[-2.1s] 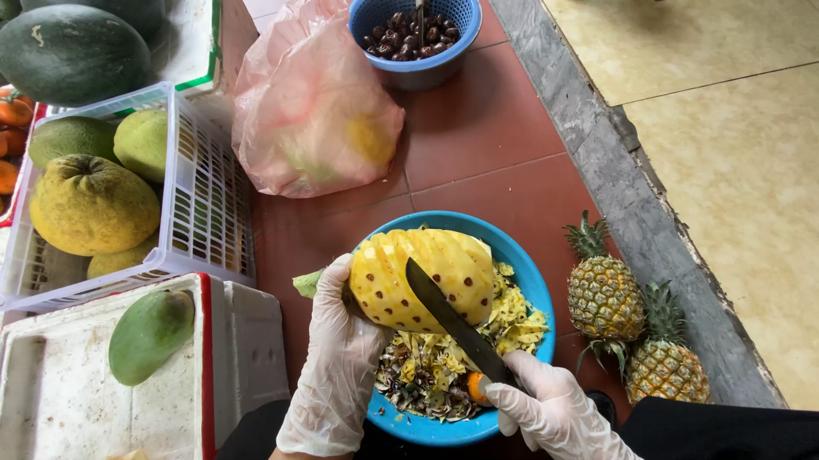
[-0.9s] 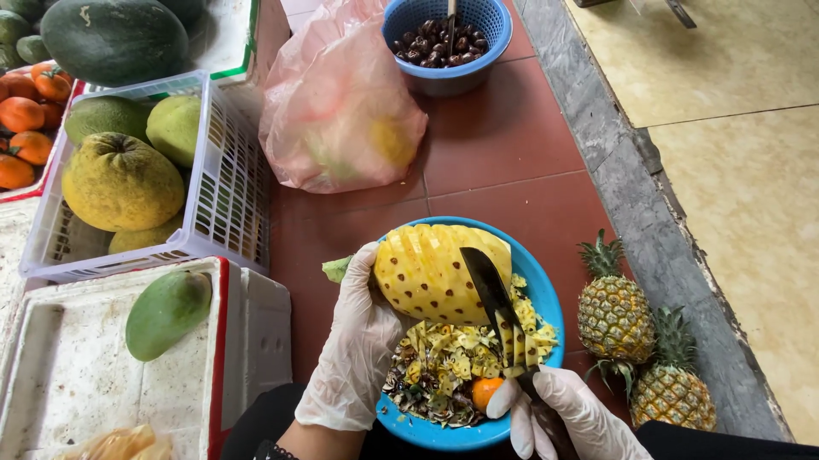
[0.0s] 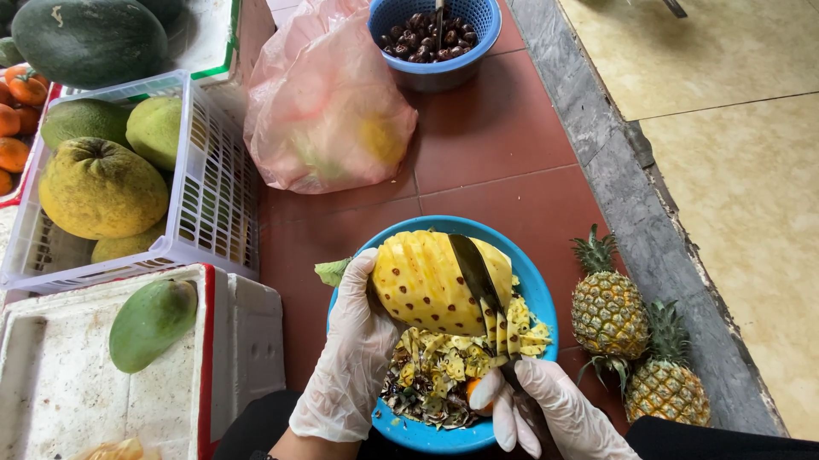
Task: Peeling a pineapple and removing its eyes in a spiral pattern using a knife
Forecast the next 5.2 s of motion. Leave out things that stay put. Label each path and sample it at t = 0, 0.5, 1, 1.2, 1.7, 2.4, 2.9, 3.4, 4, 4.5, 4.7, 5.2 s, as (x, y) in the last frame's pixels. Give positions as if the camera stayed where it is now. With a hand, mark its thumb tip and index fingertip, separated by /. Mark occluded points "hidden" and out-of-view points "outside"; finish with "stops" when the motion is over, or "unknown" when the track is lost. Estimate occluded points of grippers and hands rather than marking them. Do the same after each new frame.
peeled yellow pineapple: (442, 281) (427, 270) (421, 269) (422, 270) (418, 269) (427, 277) (436, 285) (449, 296) (405, 266) (410, 271) (411, 274) (466, 305)
dark-bladed knife: (498, 330) (541, 325) (511, 349) (509, 352) (495, 342) (528, 349) (524, 349) (513, 334) (532, 331) (590, 387) (641, 403) (546, 286)
left hand: (373, 251)/(377, 250) (361, 251)/(365, 238) (358, 245)/(367, 237) (358, 245)/(367, 238) (352, 248)/(355, 242) (366, 246)/(371, 240) (375, 244)/(386, 246) (388, 254)/(390, 253) (340, 248)/(338, 244) (341, 253)/(340, 247) (344, 255)/(341, 253) (390, 267)/(398, 250)
right hand: (524, 360)/(478, 400) (556, 360)/(507, 388) (539, 397)/(526, 382) (537, 400)/(524, 384) (517, 384)/(506, 382) (559, 400)/(511, 426) (554, 385)/(508, 416) (546, 367)/(493, 411) (541, 358)/(541, 316) (620, 417)/(600, 373) (683, 435)/(656, 389) (549, 308)/(505, 303)

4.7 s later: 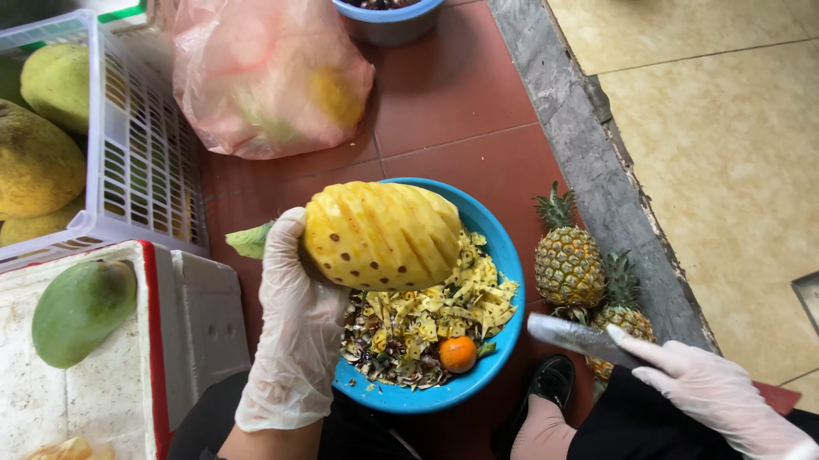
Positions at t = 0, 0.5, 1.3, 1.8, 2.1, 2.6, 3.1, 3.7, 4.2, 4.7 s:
peeled yellow pineapple: (380, 235) (439, 264) (458, 250) (454, 251) (452, 248) (477, 255) (460, 243) (472, 252) (479, 249) (458, 239)
dark-bladed knife: (601, 345) (519, 239) (540, 284) (463, 318) (462, 318) (460, 284) (491, 298) (486, 289) (521, 275) (467, 307)
left hand: (304, 218)/(300, 215) (357, 228)/(364, 210) (393, 242)/(386, 207) (405, 257)/(385, 210) (404, 257)/(382, 215) (443, 268)/(421, 228) (400, 238)/(391, 201) (425, 247)/(414, 213) (432, 244)/(423, 210) (388, 230)/(377, 210)
right hand: (638, 370)/(614, 332) (522, 260)/(478, 260) (545, 320)/(504, 345) (482, 371)/(482, 356) (481, 371)/(472, 351) (469, 332)/(464, 333) (517, 328)/(479, 383) (508, 311)/(467, 369) (542, 320)/(488, 356) (485, 353)/(478, 360)

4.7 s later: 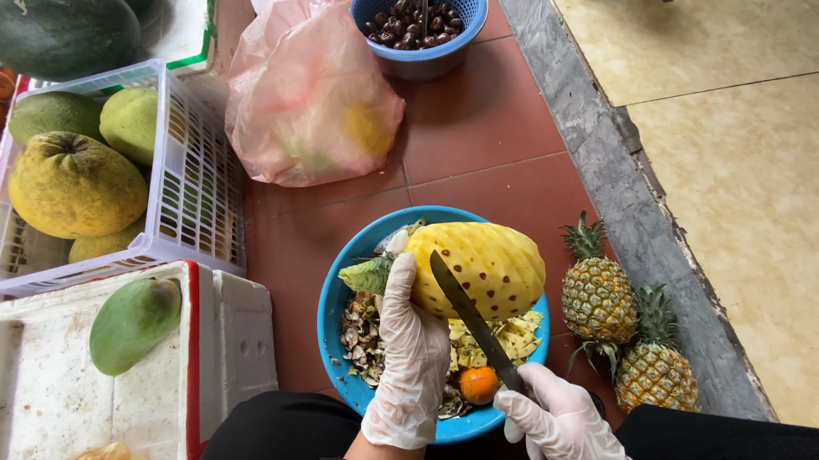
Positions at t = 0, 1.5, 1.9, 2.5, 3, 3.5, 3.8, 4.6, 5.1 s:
peeled yellow pineapple: (475, 270) (476, 269) (475, 271) (488, 278) (465, 266) (445, 256) (454, 256) (452, 258) (444, 256)
dark-bladed knife: (485, 337) (508, 331) (499, 330) (505, 324) (546, 305) (504, 362) (502, 329) (522, 337) (528, 329)
left hand: (406, 260)/(398, 240) (407, 259)/(397, 233) (402, 261)/(401, 236) (425, 267)/(417, 235) (410, 254)/(397, 230) (383, 252)/(371, 230) (412, 259)/(392, 233) (419, 264)/(396, 236) (429, 265)/(403, 235)
right hand: (501, 386)/(495, 393) (537, 376)/(503, 427) (530, 376)/(496, 421) (534, 358)/(499, 414) (571, 355)/(524, 389) (527, 412)/(532, 428) (526, 380)/(504, 409) (530, 359)/(508, 390) (558, 360)/(521, 390)

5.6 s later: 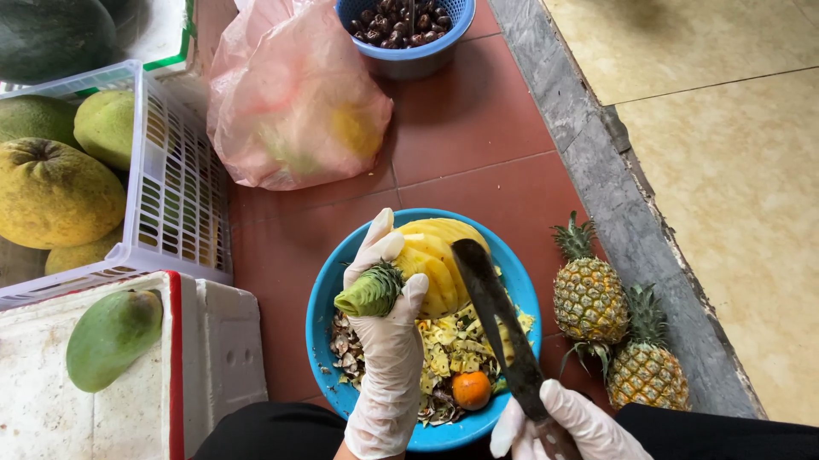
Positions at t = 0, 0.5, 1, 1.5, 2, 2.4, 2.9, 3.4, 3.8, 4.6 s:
peeled yellow pineapple: (438, 266) (427, 265) (437, 271) (446, 273) (454, 265) (441, 273) (445, 276) (462, 279) (462, 279) (442, 272)
dark-bladed knife: (509, 346) (529, 331) (471, 341) (470, 337) (472, 321) (503, 332) (491, 331) (490, 319) (494, 307) (495, 344)
left hand: (420, 279)/(392, 245) (363, 264)/(351, 244) (363, 262)/(361, 250) (371, 267)/(370, 243) (373, 266)/(371, 240) (366, 257)/(366, 244) (372, 257)/(375, 246) (388, 261)/(388, 243) (401, 265)/(382, 247) (373, 253)/(376, 242)
right hand: (545, 379)/(506, 438) (548, 393)/(519, 409) (493, 391)/(488, 383) (491, 386)/(486, 370) (491, 375)/(484, 390) (522, 374)/(488, 413) (516, 365)/(481, 415) (510, 349)/(471, 395) (515, 328)/(473, 378) (515, 393)/(512, 384)

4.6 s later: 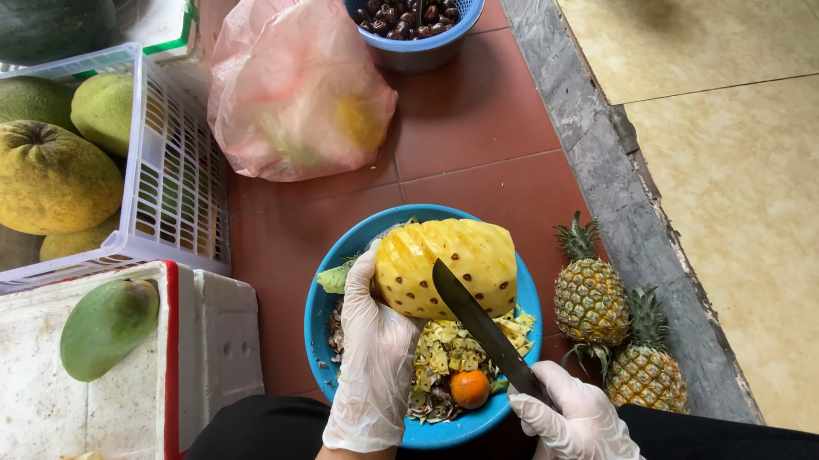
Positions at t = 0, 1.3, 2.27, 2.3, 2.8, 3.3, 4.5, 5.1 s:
peeled yellow pineapple: (445, 270) (454, 273) (466, 278) (466, 278) (456, 275) (420, 255) (444, 270) (440, 263)
dark-bladed knife: (496, 344) (533, 331) (517, 323) (516, 322) (546, 320) (523, 363) (573, 330) (528, 349)
left hand: (376, 249)/(379, 237) (386, 248)/(389, 241) (391, 256)/(392, 239) (391, 256)/(391, 239) (391, 261)/(386, 240) (352, 254)/(342, 232) (372, 254)/(371, 234) (371, 249)/(392, 239)
right hand: (516, 395)/(512, 384) (559, 381)/(513, 414) (535, 359)/(498, 398) (534, 358)/(497, 399) (566, 364)/(515, 400) (561, 415)/(546, 428) (587, 383)/(546, 400) (556, 407)/(552, 397)

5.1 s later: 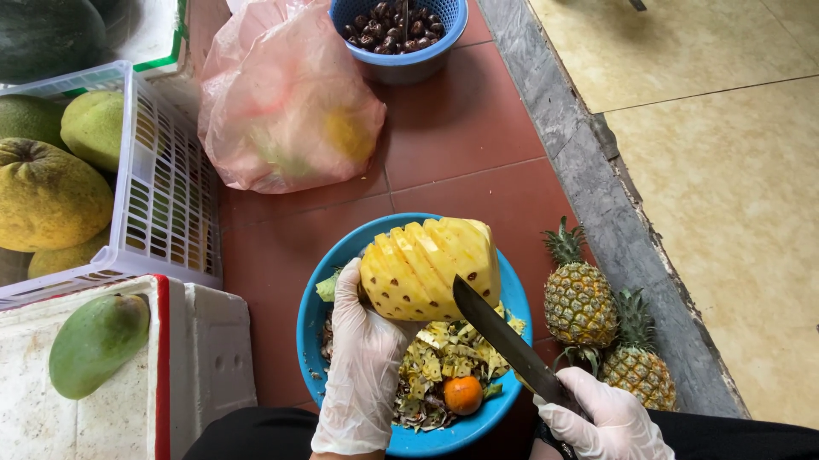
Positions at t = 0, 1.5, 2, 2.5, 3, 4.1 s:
peeled yellow pineapple: (430, 270) (450, 283) (459, 289) (439, 277) (419, 259) (451, 265)
dark-bladed knife: (518, 353) (532, 342) (533, 340) (590, 321) (507, 334) (647, 364)
left hand: (361, 258)/(383, 247) (387, 256)/(408, 248) (389, 258)/(413, 252) (371, 259)/(375, 256) (354, 250)/(354, 243) (396, 248)/(401, 235)
right hand: (547, 409)/(544, 400) (577, 401)/(533, 432) (573, 395)/(531, 427) (606, 345)/(540, 364) (527, 369)/(521, 335) (695, 396)/(662, 329)

